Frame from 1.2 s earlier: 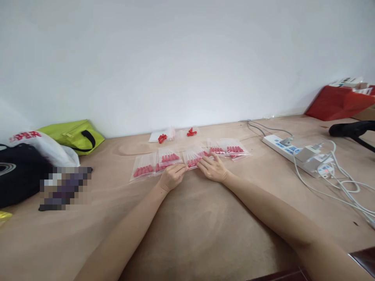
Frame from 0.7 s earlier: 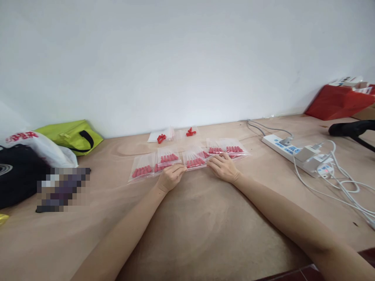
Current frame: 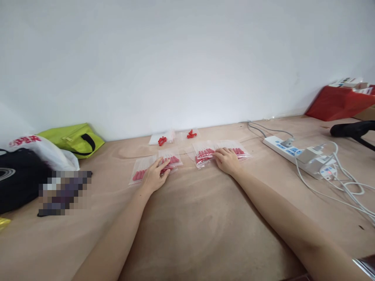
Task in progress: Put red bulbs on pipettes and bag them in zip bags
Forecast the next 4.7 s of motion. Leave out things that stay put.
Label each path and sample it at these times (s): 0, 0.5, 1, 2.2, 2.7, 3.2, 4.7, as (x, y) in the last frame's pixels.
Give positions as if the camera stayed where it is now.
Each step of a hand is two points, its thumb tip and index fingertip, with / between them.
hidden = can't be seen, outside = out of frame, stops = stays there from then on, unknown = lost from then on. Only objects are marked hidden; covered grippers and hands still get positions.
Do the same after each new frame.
zip bag of red-bulb pipettes: (172, 159) (182, 163) (187, 167) (186, 167) (187, 169) (186, 159) (184, 156)
zip bag of red-bulb pipettes: (162, 168) (162, 168) (162, 168) (162, 168) (162, 168) (162, 168) (163, 160)
left hand: (168, 169)/(169, 161) (178, 171)/(180, 171) (181, 179)/(184, 177) (180, 180)/(184, 181) (181, 180)/(182, 182) (181, 158)/(178, 160) (159, 157)/(159, 159)
right hand: (217, 156)/(213, 156) (204, 171)/(201, 167) (200, 173)/(200, 174) (196, 172)/(197, 174) (201, 171)/(204, 173) (204, 171)/(205, 172) (205, 171)/(205, 173)

